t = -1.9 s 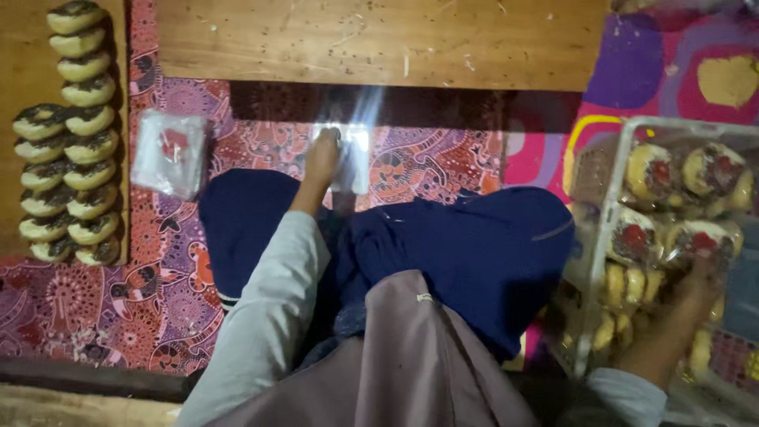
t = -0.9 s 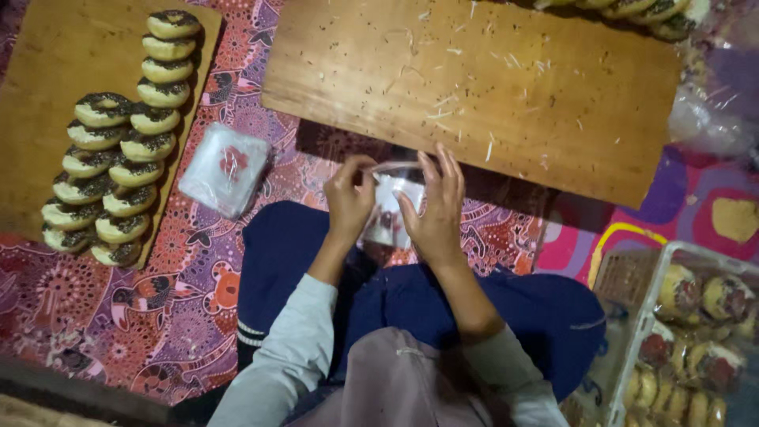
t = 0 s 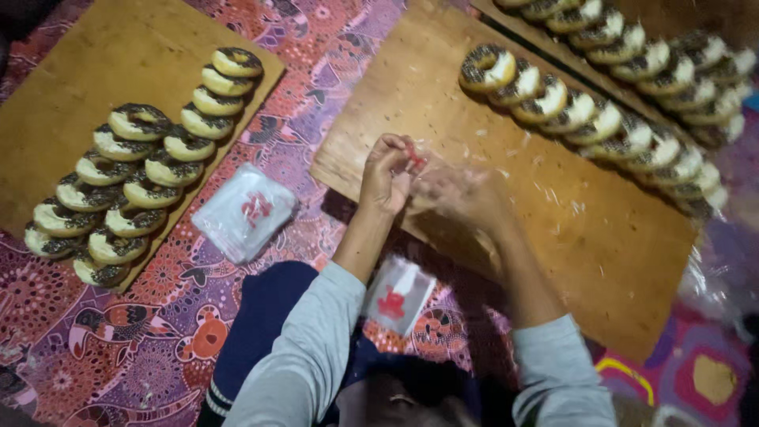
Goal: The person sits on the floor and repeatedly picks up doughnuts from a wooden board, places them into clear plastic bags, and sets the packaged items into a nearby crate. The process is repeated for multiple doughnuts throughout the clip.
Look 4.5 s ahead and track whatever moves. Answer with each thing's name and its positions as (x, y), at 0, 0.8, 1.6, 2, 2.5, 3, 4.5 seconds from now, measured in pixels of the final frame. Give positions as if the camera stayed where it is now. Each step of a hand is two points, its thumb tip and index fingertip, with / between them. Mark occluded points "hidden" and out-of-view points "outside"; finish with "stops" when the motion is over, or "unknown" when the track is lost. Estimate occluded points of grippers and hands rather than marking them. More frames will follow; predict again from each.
chocolate and cream doughnut: (487, 68) (401, 159) (311, 343) (245, 418) (247, 416) (294, 372) (300, 381)
clear plastic bag with red logo: (421, 172) (387, 143) (295, 367) (236, 422) (241, 418) (291, 375) (302, 376)
left hand: (405, 148)/(399, 137) (346, 130)/(361, 109) (318, 327)/(324, 314) (274, 325)/(282, 317) (271, 337)/(284, 330) (253, 327)/(291, 304) (283, 344)/(277, 361)
right hand: (440, 176)/(436, 160) (402, 189)/(433, 144) (348, 317)/(356, 283) (290, 353)/(287, 344) (358, 316)/(358, 294) (339, 315)/(335, 301) (363, 319)/(377, 297)

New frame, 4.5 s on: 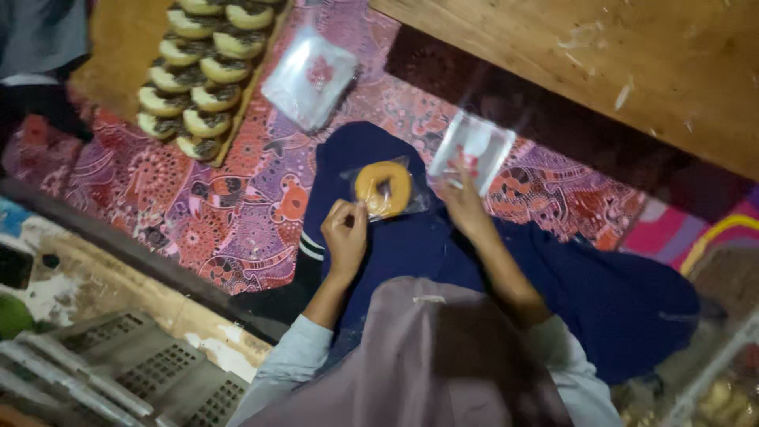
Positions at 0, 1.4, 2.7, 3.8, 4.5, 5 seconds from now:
chocolate and cream doughnut: (383, 189) outside outside outside hidden hidden
clear plastic bag with red logo: (384, 189) outside outside outside hidden hidden
clear plastic bag with red logo: (472, 154) (480, 158) (526, 137) (564, 80) (581, 41) outside
left hand: (362, 202)/(358, 218) (466, 147)/(468, 133) (496, 114)/(494, 81) (528, 80)/(530, 72) (563, 66)/(572, 49) outside
right hand: (438, 184)/(451, 163) outside (525, 148)/(534, 129) (584, 105)/(600, 75) (584, 59)/(581, 41) outside

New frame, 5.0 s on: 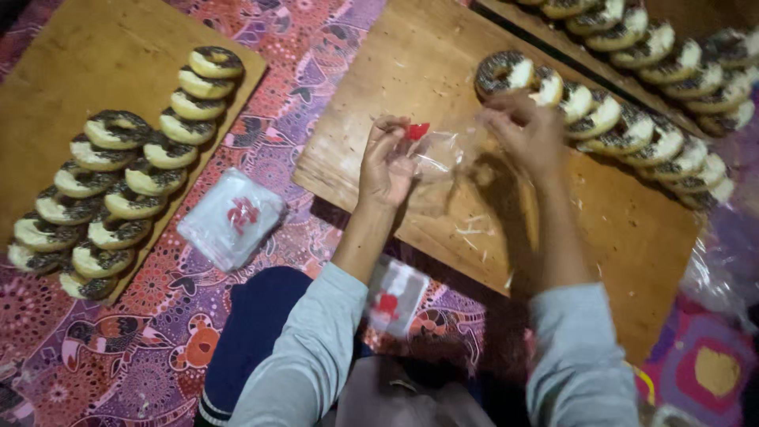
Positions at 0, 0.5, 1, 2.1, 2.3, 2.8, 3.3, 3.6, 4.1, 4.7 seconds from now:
chocolate and cream doughnut: (504, 77) (482, 139) (432, 192) (292, 401) (286, 400) (308, 378) (324, 351) (425, 320) (440, 332) (440, 332)
clear plastic bag with red logo: (432, 149) (376, 132) (429, 213) (279, 414) (276, 410) (304, 382) (323, 355) (425, 321) (440, 332) (440, 332)
clear plastic bag with red logo: (394, 298) (394, 298) (394, 298) (394, 298) (394, 298) (394, 298) (394, 298) (406, 278) (405, 281) (406, 294)
left hand: (395, 134)/(394, 125) (342, 127)/(363, 118) (434, 240)/(401, 201) (289, 350)/(294, 340) (278, 362)/(287, 352) (276, 329)/(299, 325) (295, 351)/(294, 359) (395, 300)/(395, 288) (408, 286)/(408, 273) (408, 274)/(407, 271)
right hand: (473, 133)/(489, 106) (469, 162)/(502, 116) (411, 213)/(458, 184) (301, 351)/(289, 329) (363, 325)/(362, 306) (342, 332)/(324, 328) (359, 336)/(361, 340) (438, 299)/(432, 293) (421, 272)/(430, 265) (442, 298)/(449, 284)

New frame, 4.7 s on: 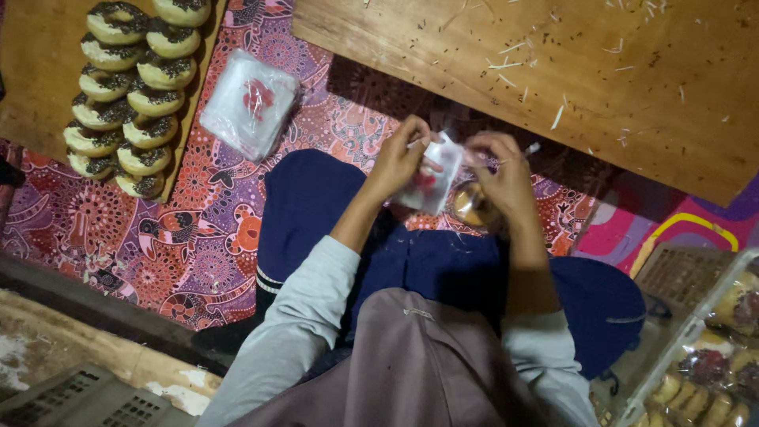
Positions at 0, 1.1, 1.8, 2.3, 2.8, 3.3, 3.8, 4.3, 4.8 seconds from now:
chocolate and cream doughnut: outside outside (433, 20) (438, 81) (344, 255) (323, 281) (325, 254) (337, 254) (315, 252)
clear plastic bag with red logo: (432, 170) (435, 35) (413, 16) (434, 84) (353, 231) (336, 258) (333, 234) (345, 238) (326, 234)
left hand: (429, 143)/(428, 141) outside (348, 10)/outside (454, 154)/(426, 119) (329, 224)/(336, 215) (323, 235)/(325, 226) (283, 232)/(279, 202) (317, 230)/(321, 220) (304, 215)/(293, 241)
right hand: (470, 163)/(477, 146) outside (422, 76)/(470, 2) (432, 122)/(474, 66) (365, 234)/(367, 210) (330, 232)/(315, 214) (364, 240)/(350, 219) (359, 234)/(354, 216) (344, 221)/(352, 225)

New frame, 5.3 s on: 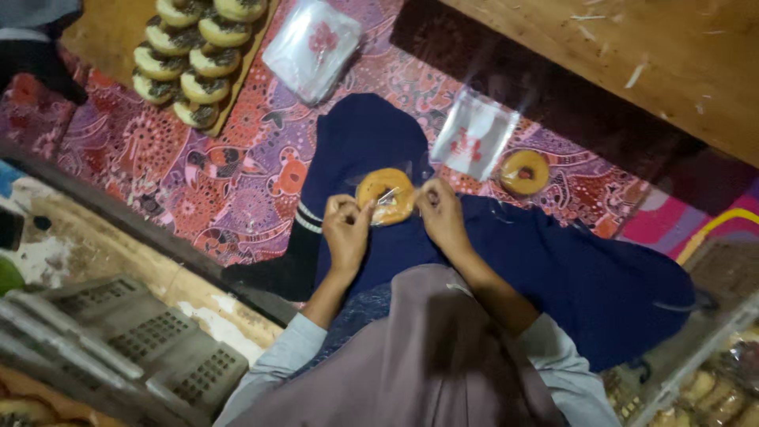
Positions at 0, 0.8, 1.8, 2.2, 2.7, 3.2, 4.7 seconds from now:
chocolate and cream doughnut: (524, 172) hidden outside outside outside outside hidden
chocolate and cream doughnut: (384, 197) (512, 165) hidden hidden hidden hidden hidden
clear plastic bag with red logo: (524, 172) hidden outside outside outside outside hidden
clear plastic bag with red logo: (384, 196) (512, 165) hidden hidden hidden hidden hidden
clear plastic bag with red logo: (474, 136) (474, 136) (456, 128) (465, 131) (614, 150) (564, 108) outside
left hand: (373, 205)/(361, 224) (510, 162)/(503, 149) (453, 126)/(448, 111) (460, 120)/(461, 114) (578, 172)/(602, 160) (559, 76)/(558, 44) outside
right hand: (415, 195)/(422, 197) (563, 146)/(550, 155) outside outside (621, 173)/(693, 130) (589, 111)/(600, 76) outside

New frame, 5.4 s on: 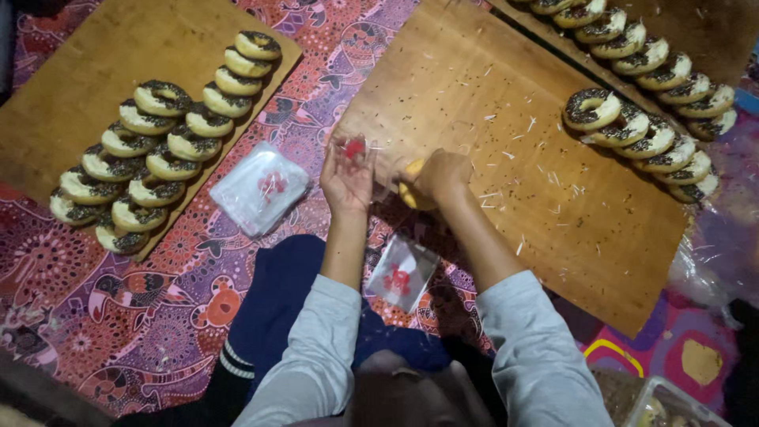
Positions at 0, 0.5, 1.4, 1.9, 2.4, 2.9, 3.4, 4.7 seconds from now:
chocolate and cream doughnut: (415, 185) (417, 236) (368, 317) (304, 352) (315, 344) (340, 332) (352, 326) (453, 308)
clear plastic bag with red logo: (359, 158) (383, 183) (368, 293) (313, 327) (324, 321) (340, 320) (351, 323) (453, 308)
clear plastic bag with red logo: (401, 274) (401, 274) (401, 274) (401, 274) (401, 274) (401, 274) (401, 274) (428, 266)
left hand: (329, 148)/(337, 140) (353, 168)/(371, 160) (376, 327)/(379, 308) (305, 299)/(312, 291) (316, 319)/(320, 305) (315, 295)/(320, 292) (319, 328)/(315, 334) (427, 239)/(427, 211)
right hand: (395, 177)/(437, 174) (425, 248)/(468, 213) (395, 310)/(391, 275) (322, 323)/(317, 310) (373, 324)/(365, 294) (369, 285)/(358, 292) (403, 311)/(402, 317) (450, 267)/(454, 255)

